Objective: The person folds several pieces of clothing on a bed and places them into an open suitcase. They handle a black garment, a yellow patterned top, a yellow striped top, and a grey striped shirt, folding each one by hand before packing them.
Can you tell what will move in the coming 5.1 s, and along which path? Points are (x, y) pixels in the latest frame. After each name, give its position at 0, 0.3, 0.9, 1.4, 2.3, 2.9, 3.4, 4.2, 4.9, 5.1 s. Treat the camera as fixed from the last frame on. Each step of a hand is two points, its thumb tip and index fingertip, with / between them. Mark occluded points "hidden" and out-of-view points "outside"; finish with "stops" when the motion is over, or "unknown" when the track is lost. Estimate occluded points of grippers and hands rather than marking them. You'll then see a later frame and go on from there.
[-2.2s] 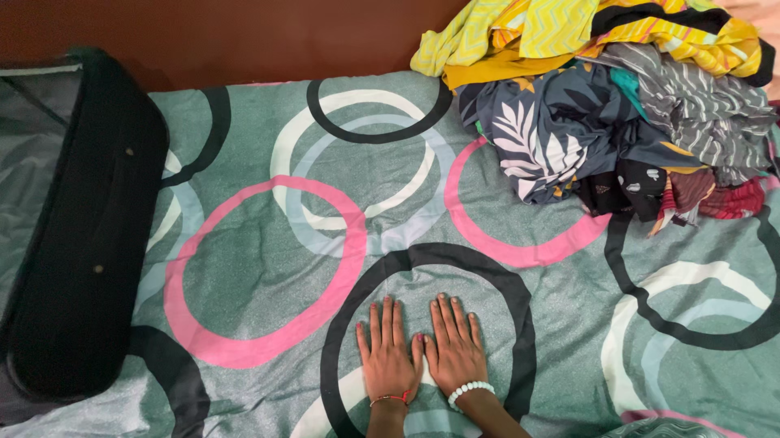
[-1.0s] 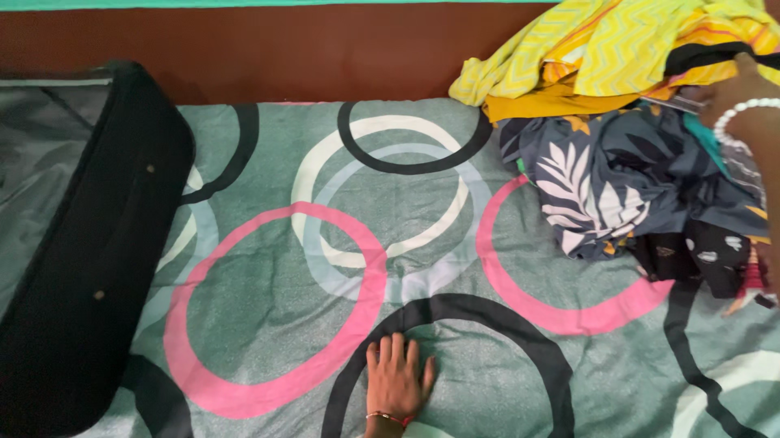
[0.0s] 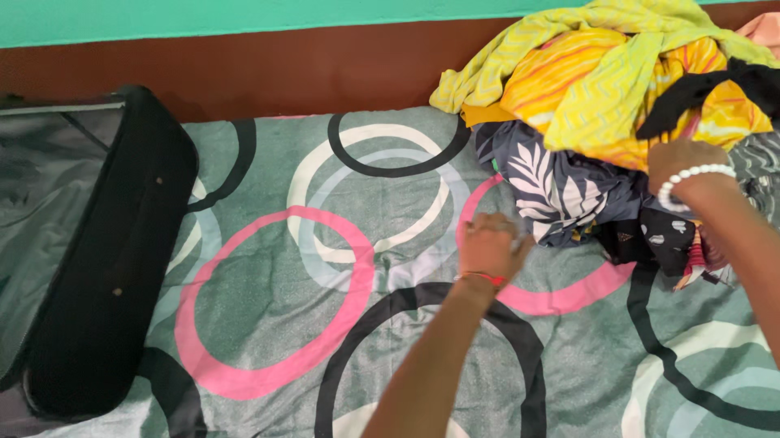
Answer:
black garment: (707, 90) (674, 85) (714, 96) (674, 143) (611, 205) (577, 248) (579, 264) (559, 235) (466, 133) (410, 209)
orange-yellow striped top: (652, 97) (627, 89) stops
left hand: (533, 242)/(515, 239) (550, 286)/(538, 271) (521, 243)/(515, 222) (565, 221)/(545, 177) (509, 236)/(524, 232) (603, 234)/(575, 204) (635, 216)/(609, 197) (558, 192)/(521, 171) (281, 69)/(334, 51) (339, 133)/(330, 127)
right hand: (660, 176)/(667, 166) (675, 102)/(680, 93) (640, 126)/(655, 132) (526, 232)/(529, 220) (687, 161)/(648, 146) (566, 284)/(563, 258) (661, 153)/(636, 144) (547, 163)/(542, 155) (605, 12)/outside (497, 180)/(504, 180)

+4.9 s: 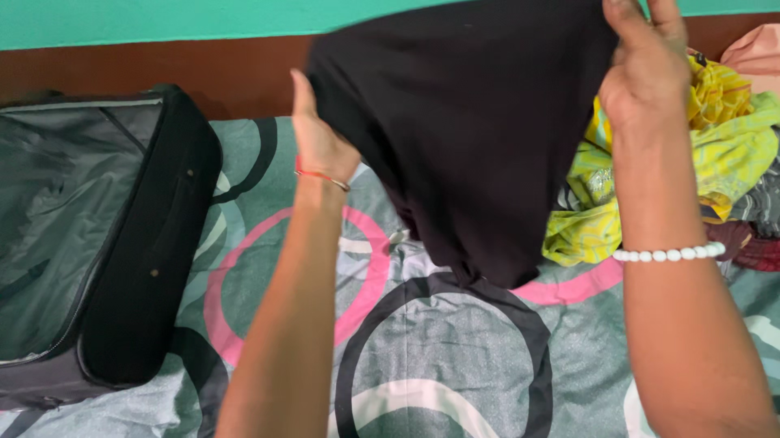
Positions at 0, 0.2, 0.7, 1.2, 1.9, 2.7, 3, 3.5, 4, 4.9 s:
black garment: (469, 134) (417, 206) (436, 117) (440, 153) (414, 213) (417, 274) (417, 270) (422, 273) (430, 269) (424, 269)
left hand: (300, 75)/(348, 59) (352, 134)/(343, 128) (276, 22)/(286, 12) (272, 48)/(248, 53) (309, 274)/(307, 264) (315, 321)/(312, 338) (337, 241)/(317, 247) (351, 203)/(340, 192) (364, 219)/(337, 181) (342, 226)/(327, 230)
right hand: (596, 22)/outside (499, 178)/(506, 179) (571, 67)/(572, 21) (592, 27)/(588, 25) (528, 266)/(548, 275) (515, 288)/(532, 307) (480, 211)/(482, 205) (469, 197)/(465, 188) (496, 201)/(501, 182) (513, 208)/(518, 212)

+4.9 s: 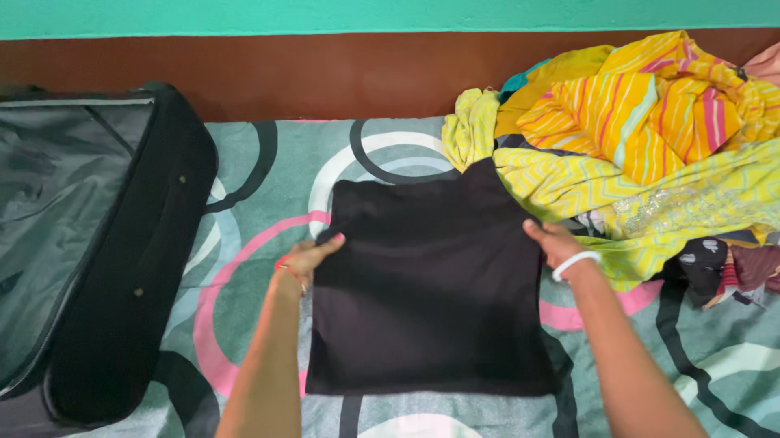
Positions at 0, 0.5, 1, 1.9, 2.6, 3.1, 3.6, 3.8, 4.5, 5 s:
black garment: (429, 286) (427, 155) (412, 274) (414, 296) (417, 291) stops
left hand: (342, 238)/(325, 241) (291, 129)/(301, 126) (320, 311)/(298, 324) (335, 264)/(327, 277) (345, 245)/(326, 249) (338, 241)/(301, 225) (411, 272)/(393, 239) (402, 268)/(381, 236) (418, 288)/(403, 258) (458, 308)/(438, 273)
right hand: (525, 221)/(529, 225) (572, 125)/(566, 118) (509, 296)/(515, 285) (493, 241)/(499, 250) (504, 238)/(513, 226) (499, 236)/(496, 223) (449, 256)/(466, 229) (475, 244)/(490, 223) (479, 290)/(500, 265) (510, 310)/(517, 306)

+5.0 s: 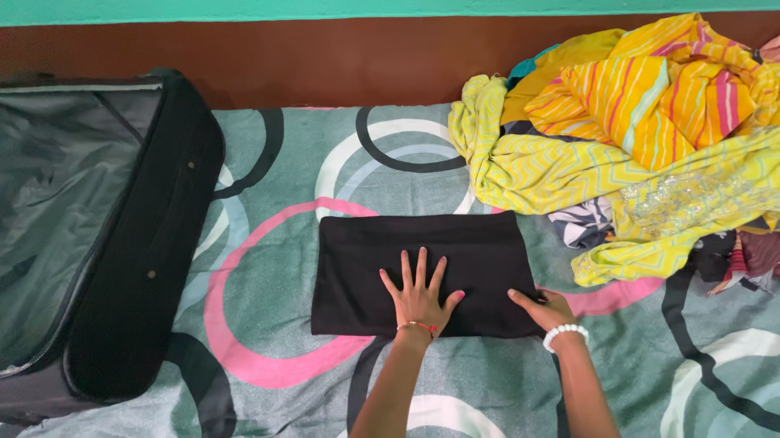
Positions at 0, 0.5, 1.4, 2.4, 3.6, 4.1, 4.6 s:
black garment: (424, 275) (387, 269) (375, 266) (371, 274) stops
left hand: (463, 292)/(442, 259) (419, 227)/(400, 239) (336, 236)/(323, 226) (368, 261)/(355, 230) (334, 275)/(334, 249) (331, 285)/(327, 232) (325, 273)/(317, 243)
right hand: (514, 295)/(521, 292) (394, 290)/(399, 257) (332, 328)/(325, 309) (372, 292)/(387, 257) (393, 282)/(394, 246) (396, 276)/(400, 231) (400, 259)/(411, 248)

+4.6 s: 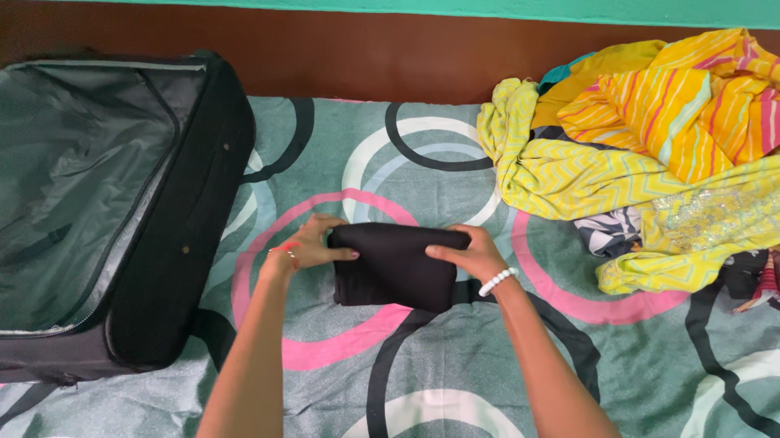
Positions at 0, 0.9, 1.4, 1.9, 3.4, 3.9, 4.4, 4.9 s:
black garment: (396, 264) (390, 270) (390, 258) (393, 260) (145, 186) (92, 278) (97, 275) (129, 284)
left hand: (356, 259)/(348, 229) (366, 263)/(352, 253) (363, 252)/(334, 220) (398, 275)/(388, 233) (115, 168)/(94, 178) (92, 273)/(72, 259) (106, 293)/(104, 231) (149, 297)/(139, 259)
right hand: (430, 250)/(441, 241) (420, 276)/(459, 232) (418, 263)/(443, 222) (396, 269)/(397, 240) (212, 182)/(270, 142) (126, 286)/(143, 256) (161, 302)/(171, 277) (162, 319)/(173, 307)

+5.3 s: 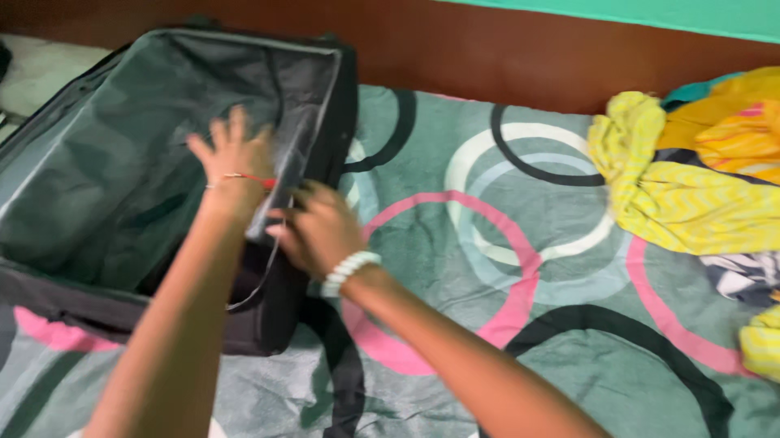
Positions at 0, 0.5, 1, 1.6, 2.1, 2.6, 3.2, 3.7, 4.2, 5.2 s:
yellow-green zigzag top: (695, 204) (695, 204) outside (644, 262) (576, 264) (552, 303) (688, 201) (610, 145) (556, 228) (536, 262)
left hand: (264, 152)/(266, 124) (512, 307)/(531, 273) (554, 269)/(534, 253) (509, 250)/(556, 249) (487, 216)/(514, 211) (491, 260)/(491, 265) (386, 90)/(460, 77) (433, 42)/(432, 26) (407, 259)/(385, 264) (401, 290)/(382, 286)
right hand: (277, 233)/(277, 217) (650, 246)/(656, 246) (733, 231)/(740, 234) (562, 252)/(548, 244) (602, 218)/(575, 220) (597, 264)/(559, 270) outside outside (671, 298)/(654, 285) (678, 320)/(676, 326)

